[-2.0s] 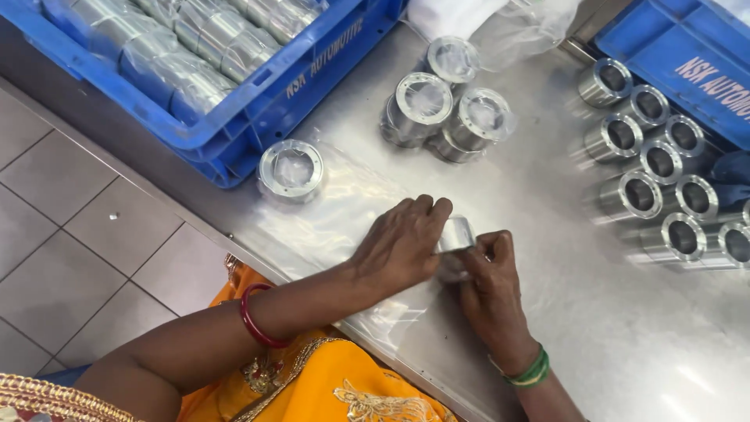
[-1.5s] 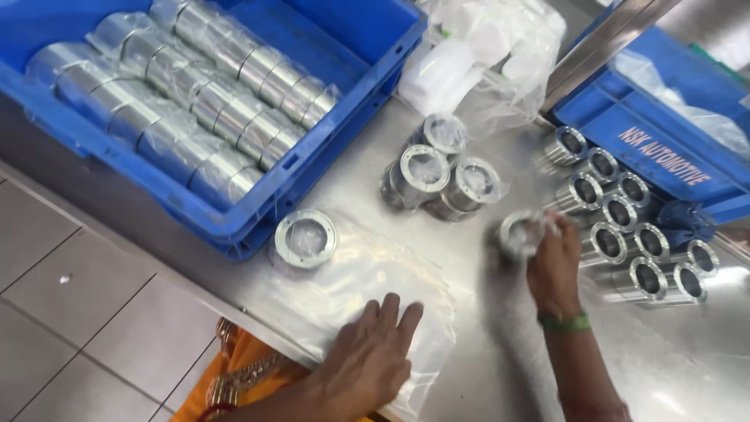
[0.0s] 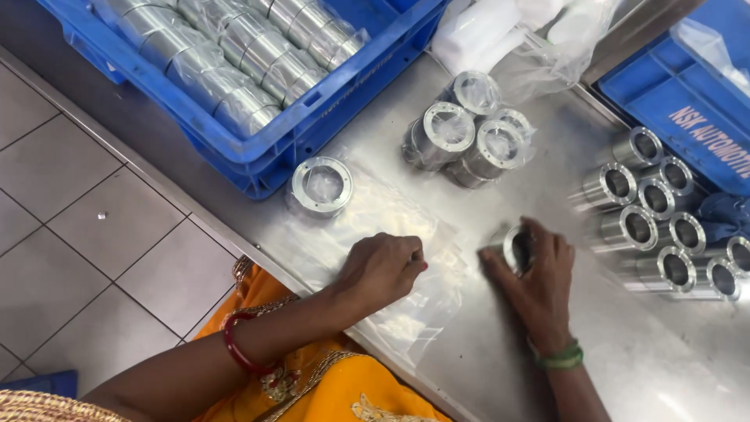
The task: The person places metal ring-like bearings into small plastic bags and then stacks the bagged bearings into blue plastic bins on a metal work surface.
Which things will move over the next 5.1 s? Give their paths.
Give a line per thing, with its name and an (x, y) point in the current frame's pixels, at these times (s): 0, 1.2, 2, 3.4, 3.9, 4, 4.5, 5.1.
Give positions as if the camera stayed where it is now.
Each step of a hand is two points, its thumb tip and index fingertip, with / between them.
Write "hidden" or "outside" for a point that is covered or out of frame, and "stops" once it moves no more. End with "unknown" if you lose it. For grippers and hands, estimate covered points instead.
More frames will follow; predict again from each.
steel bearing ring: (516, 250) (463, 280) (558, 149) (502, 111) stops
steel bearing ring: (611, 185) (611, 185) hidden (426, 268) (366, 218) (390, 235) (463, 264) (498, 256)
small clear plastic bag: (422, 287) (483, 323) (555, 148) (504, 110) stops
small clear plastic bag: hidden hidden hidden (394, 288) (386, 220) (419, 235) (459, 295) (494, 252)
left hand: (423, 265)/(413, 266) (437, 298)/(449, 263) (415, 330)/(431, 267) (394, 277)/(372, 275) (446, 239)/(428, 234) (479, 271)/(463, 262) (450, 277)/(446, 246) (428, 315)/(437, 266)
right hand: (484, 254)/(522, 219) (463, 317)/(469, 314) (566, 129)/(577, 133) (408, 274)/(433, 234) (413, 278)/(441, 236) (419, 281)/(444, 251) (460, 296)/(461, 281) (508, 236)/(515, 221)

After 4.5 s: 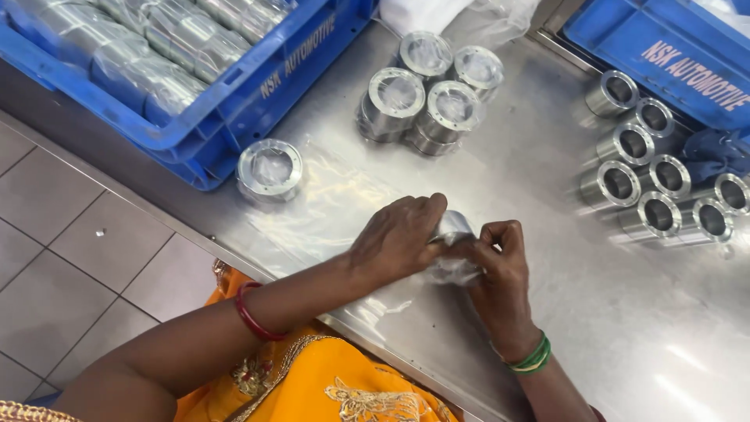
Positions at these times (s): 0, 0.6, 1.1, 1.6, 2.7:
steel bearing ring: (452, 232) (488, 219) (495, 136) stops
steel bearing ring: (612, 185) (612, 185) (589, 158) (513, 236) (440, 237)
small clear plastic bag: (452, 264) (485, 216) (498, 133) stops
small clear plastic bag: hidden hidden (380, 238) (390, 254) (467, 250)
left hand: (440, 247)/(433, 215) (419, 286)/(422, 236) (374, 258)/(368, 257) (372, 256)/(367, 246) (436, 268)/(451, 215)
right hand: (453, 265)/(451, 249) (496, 197)/(503, 181) (551, 122)/(569, 126) (484, 253)/(517, 204) (439, 263)/(445, 232)

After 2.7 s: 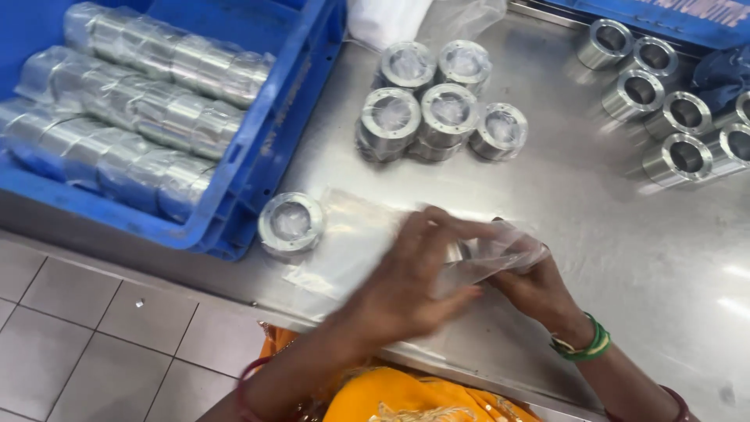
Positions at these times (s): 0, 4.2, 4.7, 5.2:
steel bearing ring: (466, 250) hidden hidden (474, 83)
small clear plastic bag: (498, 256) hidden hidden (478, 79)
right hand: (472, 272)/(469, 237) (711, 359)/(675, 373) (748, 357)/(719, 383) (741, 338)/(728, 359)

